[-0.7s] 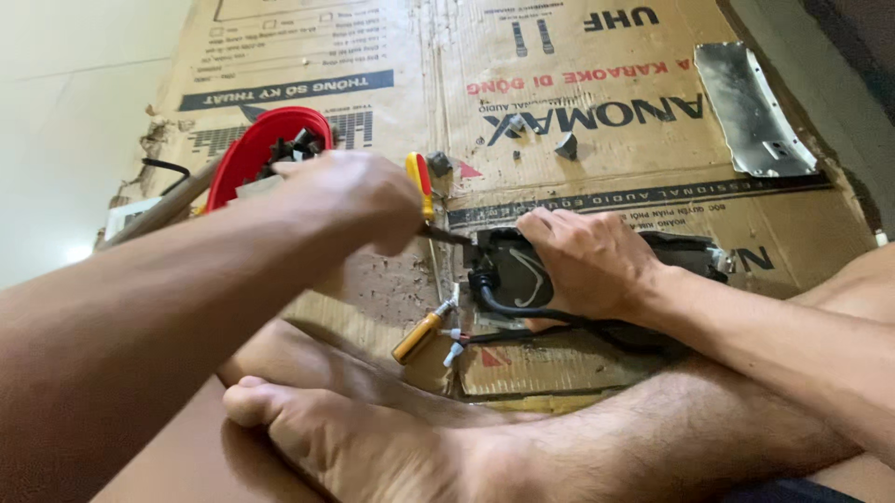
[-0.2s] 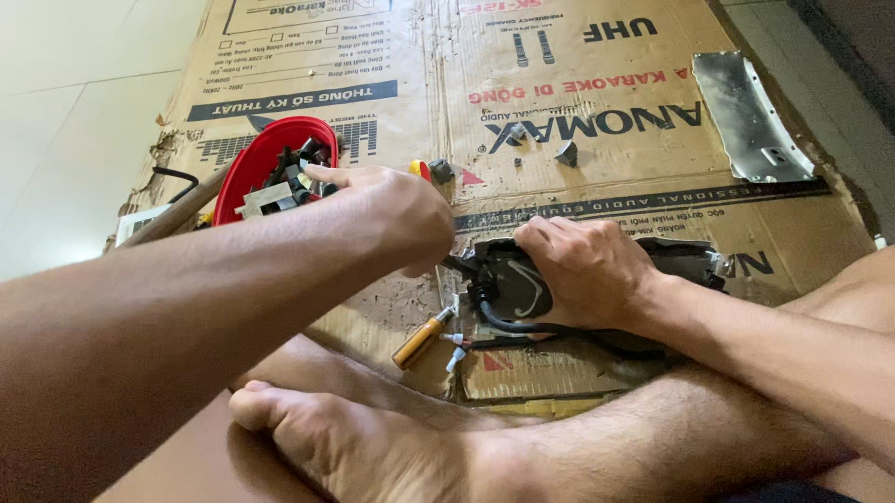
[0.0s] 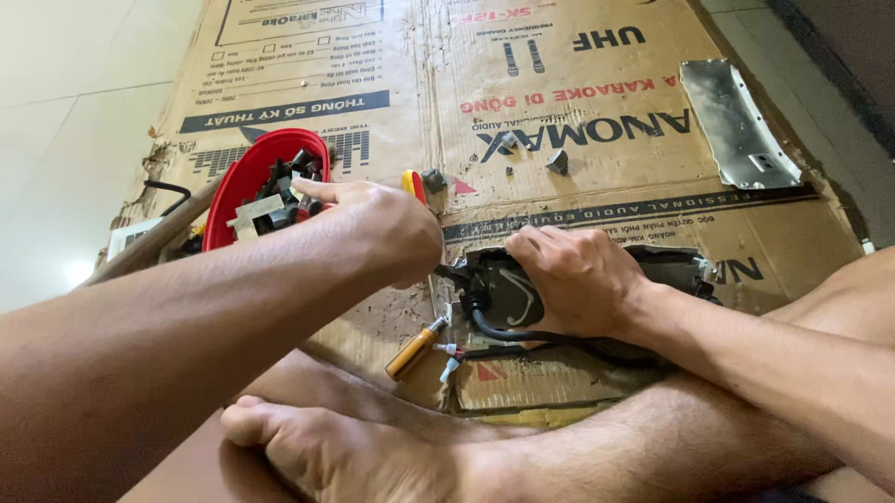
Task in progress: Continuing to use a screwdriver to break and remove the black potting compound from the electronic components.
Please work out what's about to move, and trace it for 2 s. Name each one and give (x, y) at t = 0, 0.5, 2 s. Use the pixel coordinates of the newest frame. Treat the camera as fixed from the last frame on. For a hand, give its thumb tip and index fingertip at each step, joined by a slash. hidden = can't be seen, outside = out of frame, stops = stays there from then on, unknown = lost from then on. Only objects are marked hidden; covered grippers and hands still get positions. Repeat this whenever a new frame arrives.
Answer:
red-handled metal tool: (441, 271) (346, 226) (392, 283)
left hand: (395, 276)/(382, 229) (378, 264)/(356, 234) (386, 311)/(361, 320)
right hand: (512, 341)/(517, 260) (509, 348)/(517, 260) (521, 317)/(532, 241)

